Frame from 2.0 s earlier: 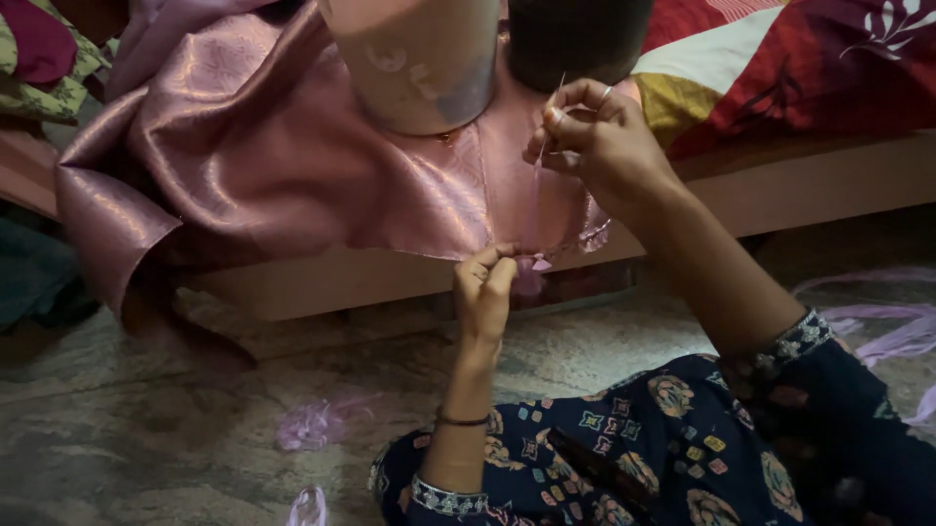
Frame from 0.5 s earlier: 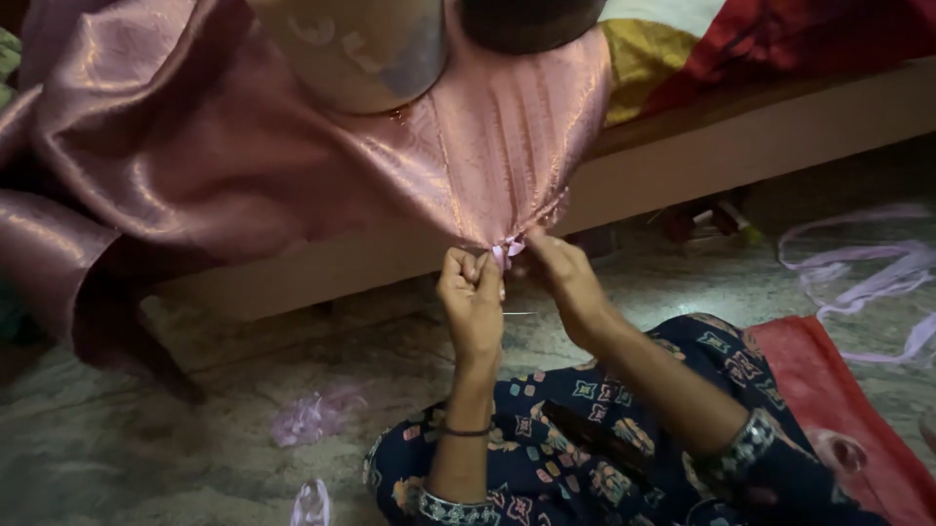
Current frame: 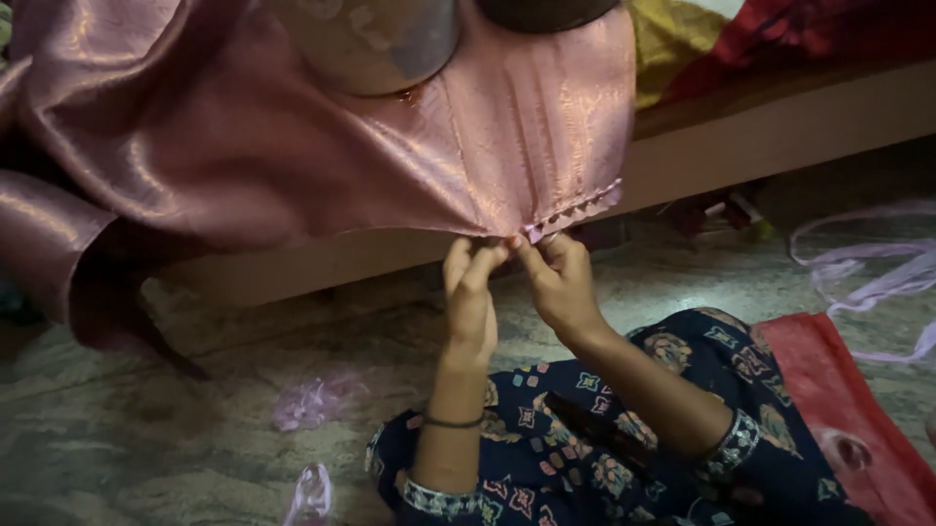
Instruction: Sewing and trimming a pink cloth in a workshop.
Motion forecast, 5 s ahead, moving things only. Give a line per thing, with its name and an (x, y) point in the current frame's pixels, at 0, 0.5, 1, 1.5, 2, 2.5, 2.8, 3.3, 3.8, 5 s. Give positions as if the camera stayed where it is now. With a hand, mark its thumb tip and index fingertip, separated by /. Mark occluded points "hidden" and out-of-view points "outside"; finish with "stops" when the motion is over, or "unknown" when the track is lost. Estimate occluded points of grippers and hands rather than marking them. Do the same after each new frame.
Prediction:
pink satin cloth: (344, 146) (347, 147) (354, 151) (356, 156) (355, 148) (348, 149) (359, 147) (364, 152) (365, 151) (357, 154)
dark comb: (600, 431) (600, 431) (572, 426) (581, 323) (579, 247) (582, 261) (573, 247) (572, 238) (574, 254) (615, 431)
lilac tassel thread strand: (524, 243) (517, 257) (508, 267) (502, 264) (505, 250) (506, 245) (516, 250) (520, 262) (520, 258) (528, 239)
left hand: (496, 252)/(493, 239) (509, 234)/(521, 237) (491, 230)/(504, 230) (487, 225)/(502, 226) (494, 222)/(508, 225) (492, 222)/(506, 223) (513, 223)/(521, 225) (514, 228)/(524, 224) (510, 230)/(524, 237) (507, 241)/(517, 244)
right hand: (513, 242)/(502, 246) (531, 268)/(528, 253) (592, 452)/(586, 422) (606, 350)/(593, 337) (584, 266)/(569, 248) (603, 277)/(596, 258) (596, 240)/(574, 234) (599, 233)/(579, 228) (597, 268)/(576, 260) (524, 252)/(507, 259)

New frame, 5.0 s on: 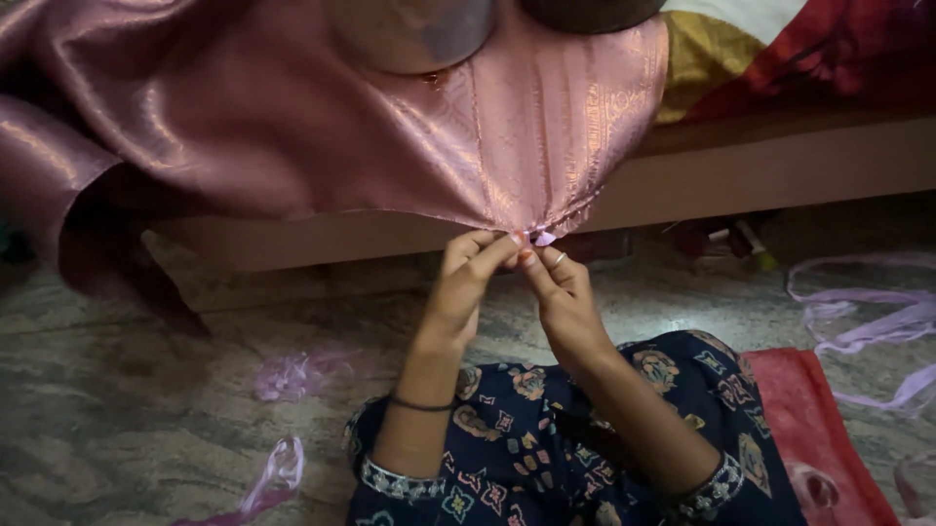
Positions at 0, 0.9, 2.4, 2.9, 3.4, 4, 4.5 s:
pink satin cloth: (373, 134) (354, 130) (340, 137) (343, 127) (363, 123) stops
lilac tassel thread strand: (532, 243) (521, 236) (502, 248) (508, 240) (521, 264) (516, 255) (524, 249)
left hand: (511, 243)/(521, 247) (512, 235)/(511, 233) (498, 242)/(501, 241) (501, 237)/(500, 235) (515, 237)/(511, 233) stops
right hand: (527, 256)/(508, 260) (564, 189)/(566, 177) (548, 178)/(550, 165) unknown

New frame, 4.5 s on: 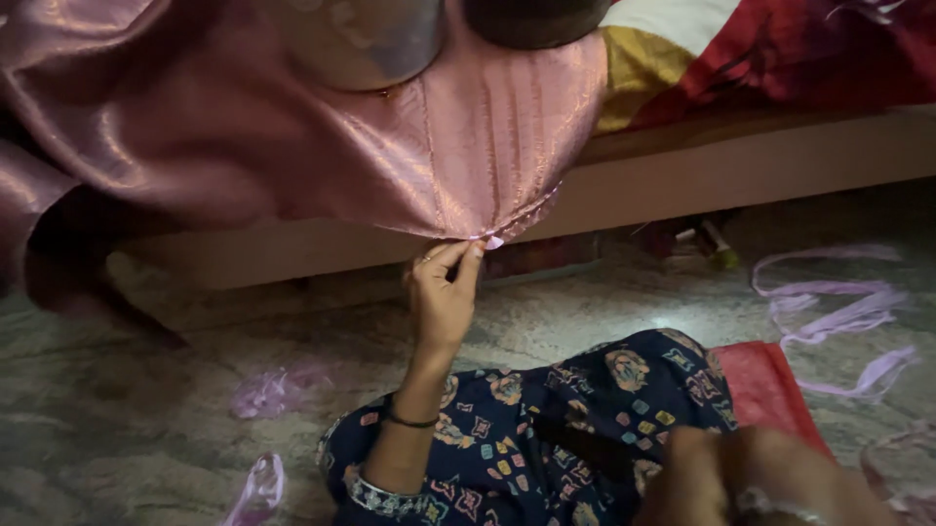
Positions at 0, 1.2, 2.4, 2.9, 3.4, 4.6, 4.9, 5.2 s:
lilac tassel thread strand: (487, 257) (475, 258) (468, 258) (470, 257) (473, 255) (471, 253) (471, 253) (484, 260)
left hand: (476, 244)/(475, 237) (470, 253)/(473, 251) (465, 260)/(472, 253) (464, 257)/(473, 253) (471, 259)/(480, 255) stops
right hand: outside/(869, 515) (506, 237)/(504, 223) (485, 261)/(474, 245) (481, 264)/(473, 246) (485, 262)/(480, 249) (443, 228)/(448, 223) (491, 262)/(479, 243) (555, 259)/(531, 251)

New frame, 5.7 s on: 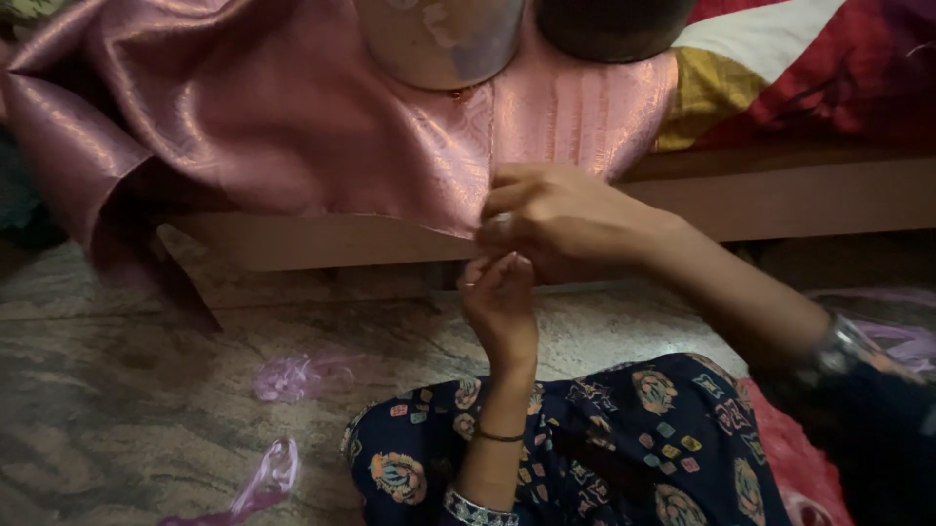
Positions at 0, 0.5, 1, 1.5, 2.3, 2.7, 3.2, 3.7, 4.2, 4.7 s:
pink satin cloth: (380, 143) (379, 147) (378, 144) (390, 147) (380, 144) (393, 149) (390, 142) (396, 141) (395, 139) (401, 143)
left hand: (525, 263)/(520, 255) (522, 263)/(515, 253) (517, 260)/(524, 251) (527, 260)/(531, 254) (518, 256)/(515, 250) (530, 260)/(537, 256) (532, 256)/(527, 255) (534, 250)/(539, 253) (538, 251)/(539, 246) (543, 258)/(540, 236)
right hand: (501, 254)/(482, 237) (508, 254)/(499, 232) (536, 263)/(532, 247) (588, 272)/(577, 262) (517, 242)/(504, 229) (541, 264)/(535, 251) (555, 268)/(544, 256) (565, 260)/(561, 249) (553, 248)/(546, 245) (547, 242)/(541, 242)

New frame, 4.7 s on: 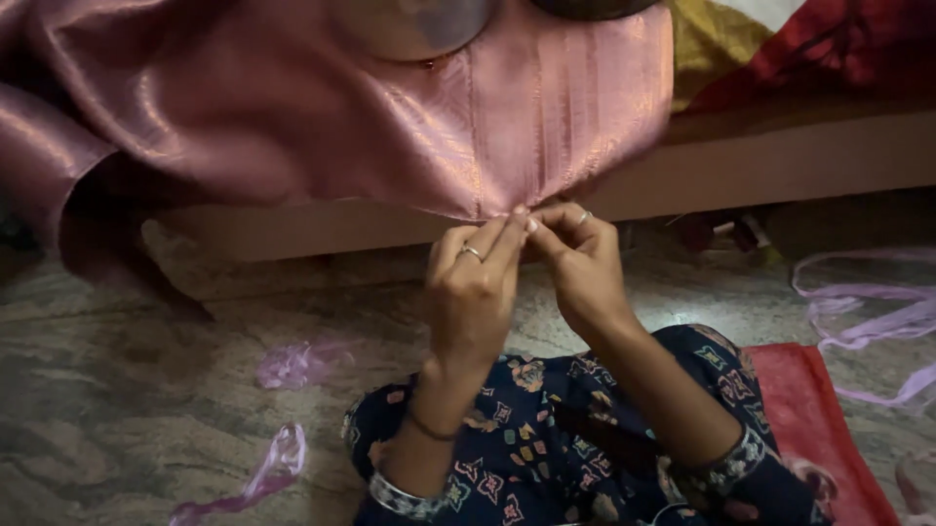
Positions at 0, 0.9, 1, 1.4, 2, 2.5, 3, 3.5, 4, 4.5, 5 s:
pink satin cloth: (363, 124) (381, 116) (382, 112) (378, 111) (374, 120) (372, 120) (374, 117) (372, 121) (372, 115) (372, 101) (375, 98)
large metal scissors: (644, 518) (644, 518) (644, 518) (644, 518) (644, 518) (644, 518) (644, 518) (616, 524) outside outside (634, 413)
lilac tassel thread strand: (521, 231) (523, 227) (520, 235) (522, 229) (526, 246) (522, 236) (525, 233) (535, 257) (527, 240) (526, 213) (502, 216)
left hand: (522, 242)/(518, 218) (519, 222)/(513, 215) (517, 221)/(515, 218) (505, 219)/(499, 225) (514, 223)/(514, 215) (503, 219)/(503, 213) (506, 215)/(507, 213) (520, 204)/(549, 229) (506, 204)/(525, 215) (524, 209)/(501, 219) (473, 215)/(479, 217)
right hand: (530, 222)/(525, 222) (534, 230)/(533, 220) (534, 232)/(535, 223) (542, 233)/(541, 235) (539, 220)/(544, 201) (542, 219)/(538, 206) (543, 222)/(546, 220) (564, 201)/(561, 196) (551, 209)/(549, 205) outside (674, 449)/(679, 429)

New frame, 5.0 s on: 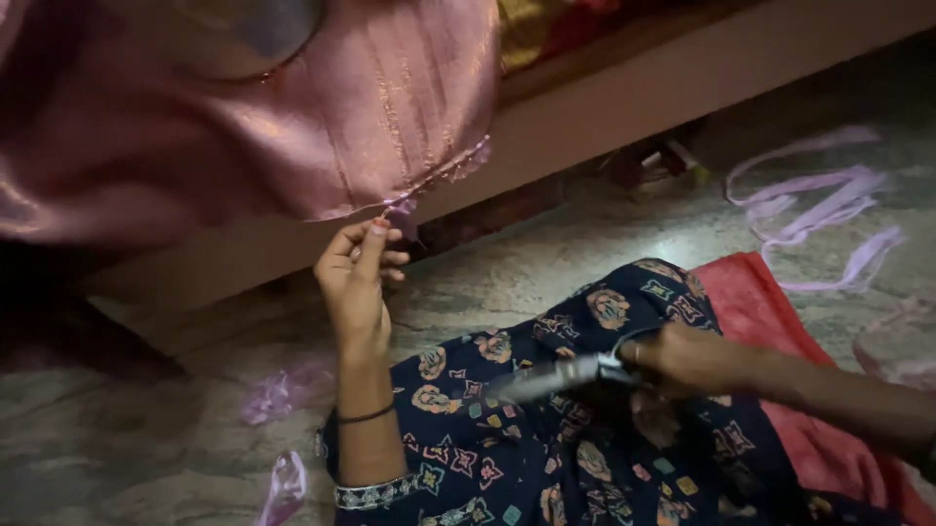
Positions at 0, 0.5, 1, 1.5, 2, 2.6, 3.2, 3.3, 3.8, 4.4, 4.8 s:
pink satin cloth: (234, 139) (227, 145) (218, 150) (210, 168) (200, 142) (203, 148) (228, 153) (230, 156) (229, 156) (227, 149) (234, 151)
large metal scissors: (592, 370) (528, 289) (516, 278) (535, 274) (565, 208) (527, 195) (529, 198) (526, 200) (523, 199) (521, 202) (523, 215)
lilac tassel thread strand: (404, 219) (409, 222) (408, 225) (395, 224) (421, 226) (419, 223) (428, 222) (428, 224) (425, 224) (426, 222) (431, 248)
left hand: (373, 226)/(382, 225) (374, 225)/(380, 225) (380, 231)/(383, 233) (390, 216)/(385, 201) (419, 230)/(437, 224) (422, 233)/(439, 237) (428, 231)/(445, 230) (427, 230)/(444, 231) (425, 231)/(444, 231) (426, 227)/(443, 229) (423, 229)/(436, 226)
right hand: (632, 394)/(635, 374) (584, 342)/(579, 323) (572, 328)/(581, 327) (592, 324)/(609, 326) (629, 267)/(650, 216) (598, 246)/(626, 199) (596, 253)/(613, 190) (594, 254)/(607, 190) (597, 251)/(595, 187) (589, 263)/(601, 204) (590, 277)/(612, 221)

